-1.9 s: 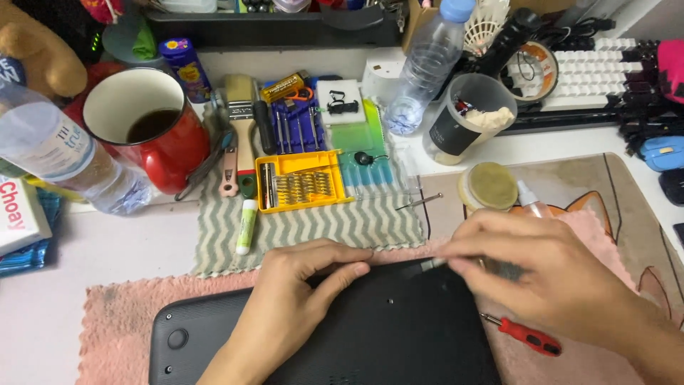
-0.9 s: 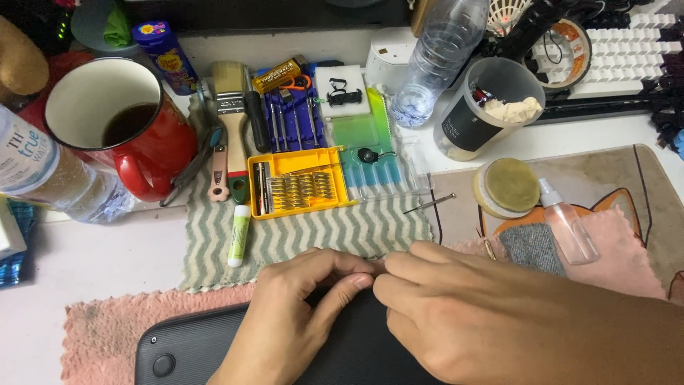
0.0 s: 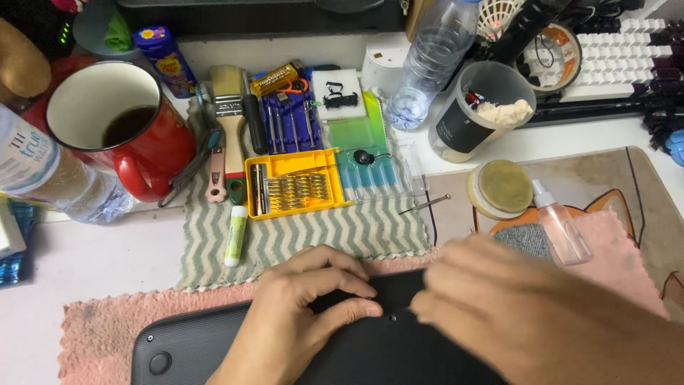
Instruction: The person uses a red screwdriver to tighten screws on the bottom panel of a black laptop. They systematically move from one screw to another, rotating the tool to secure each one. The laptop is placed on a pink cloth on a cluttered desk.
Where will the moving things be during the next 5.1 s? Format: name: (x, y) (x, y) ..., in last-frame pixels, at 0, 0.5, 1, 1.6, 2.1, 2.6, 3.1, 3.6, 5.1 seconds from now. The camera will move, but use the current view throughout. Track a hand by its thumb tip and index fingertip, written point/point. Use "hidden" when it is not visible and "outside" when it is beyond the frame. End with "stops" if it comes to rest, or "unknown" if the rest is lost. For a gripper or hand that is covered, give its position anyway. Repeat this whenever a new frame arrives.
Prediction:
red screwdriver: (547, 357) (547, 357) (547, 357) (547, 357) (547, 357) (547, 357) (547, 357) (547, 357) (528, 344)
left hand: (379, 309)/(378, 297) (384, 323)/(388, 309) (413, 349)/(395, 340) (373, 335)/(354, 301) (368, 338)/(353, 296) (367, 339)/(352, 292) (367, 342)/(355, 294) (368, 342)/(356, 294) (382, 350)/(387, 327)
right hand: (427, 333)/(419, 311) (459, 240)/(451, 231) (399, 344)/(398, 347) (398, 328)/(396, 319) (409, 307)/(406, 323) (395, 314)/(412, 326) (400, 310)/(423, 334) (394, 313)/(424, 337) (542, 350)/(532, 322)

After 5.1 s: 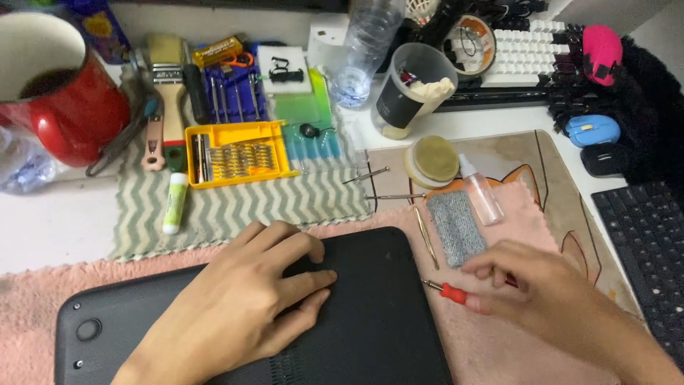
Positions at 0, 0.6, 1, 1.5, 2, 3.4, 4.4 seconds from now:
red screwdriver: (460, 295) (448, 255) (356, 268) (342, 282) (339, 294) (327, 300) (340, 280)
left hand: (328, 296)/(333, 278) (333, 307)/(327, 287) (327, 306)/(332, 264) (326, 307)/(335, 271) (327, 309)/(336, 281) (326, 312)/(339, 275) (324, 312)/(337, 274)
right hand: (470, 298)/(463, 276) (454, 280)/(454, 223) (371, 276)/(342, 235) (358, 285)/(316, 252) (358, 295)/(311, 272) (347, 297)/(329, 274) (340, 268)/(336, 244)

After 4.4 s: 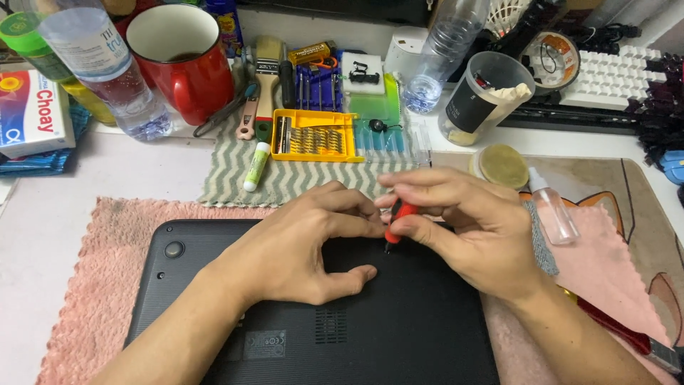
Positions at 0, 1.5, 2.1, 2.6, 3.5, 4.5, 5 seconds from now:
red screwdriver: (399, 220) (387, 225) (385, 223) (394, 217) (388, 240) (392, 246) hidden
left hand: (372, 273)/(389, 243) (397, 250)/(394, 255) (395, 245)/(400, 254) (390, 243)/(372, 260) (395, 250)/(402, 242) (389, 256)/(393, 259) (383, 248)/(388, 242)
right hand: (396, 227)/(396, 199) (395, 225)/(375, 209) (381, 239)/(350, 198) (364, 261)/(446, 227) (457, 227)/(389, 236) (356, 242)/(421, 240) (405, 244)/(385, 240)

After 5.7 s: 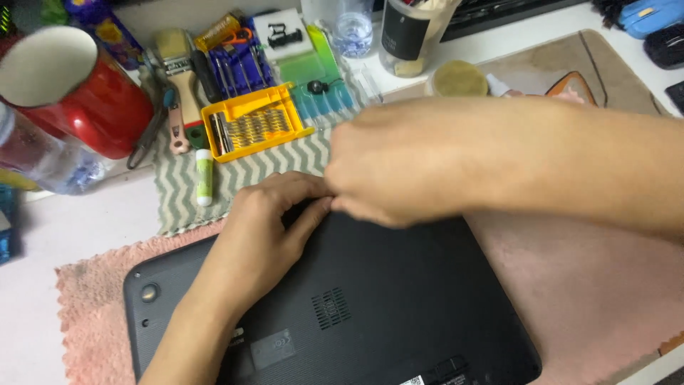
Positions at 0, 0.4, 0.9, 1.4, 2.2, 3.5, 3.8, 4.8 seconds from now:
red screwdriver: hidden hidden hidden hidden (337, 189) (491, 183) (440, 207) (40, 269)
left hand: (329, 205)/(337, 204) (329, 202)/(328, 213) (333, 203)/(333, 214) (324, 206)/(320, 209) (322, 201)/(334, 194) (148, 349)/(126, 317) outside/(124, 347) (71, 313)/(91, 259)
right hand: (364, 208)/(394, 199) (405, 188)/(388, 204) (399, 195)/(408, 210) (364, 209)/(362, 214) (347, 205)/(369, 217) (506, 187)/(478, 181) (439, 220)/(420, 184) (62, 279)/outside

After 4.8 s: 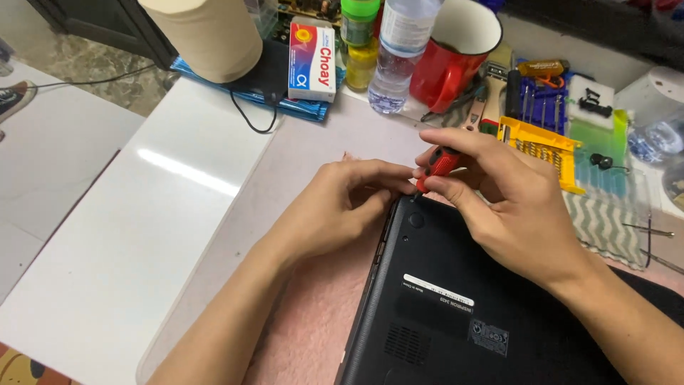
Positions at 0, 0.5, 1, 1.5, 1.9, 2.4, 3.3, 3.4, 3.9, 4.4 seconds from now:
left hand: (378, 199)/(419, 175) (392, 201)/(418, 173) (393, 203)/(419, 174) (397, 202)/(419, 173) (397, 202)/(421, 173) (395, 202)/(419, 174) (397, 202)/(419, 175) stops
right hand: (430, 181)/(422, 138) (428, 181)/(428, 134) (426, 182)/(422, 136) (429, 174)/(455, 149) (435, 169)/(447, 146) (440, 166)/(449, 147) (449, 165)/(452, 149) (434, 172)/(456, 150) (450, 163)/(456, 150) (455, 163)/(458, 151)

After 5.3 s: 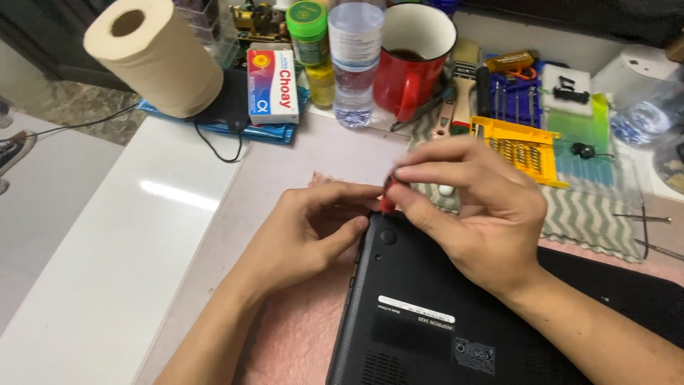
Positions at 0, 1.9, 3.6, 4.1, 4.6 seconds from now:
right hand: (396, 188)/(404, 174) outside outside (454, 200)/(385, 208) (375, 196)/(465, 169)

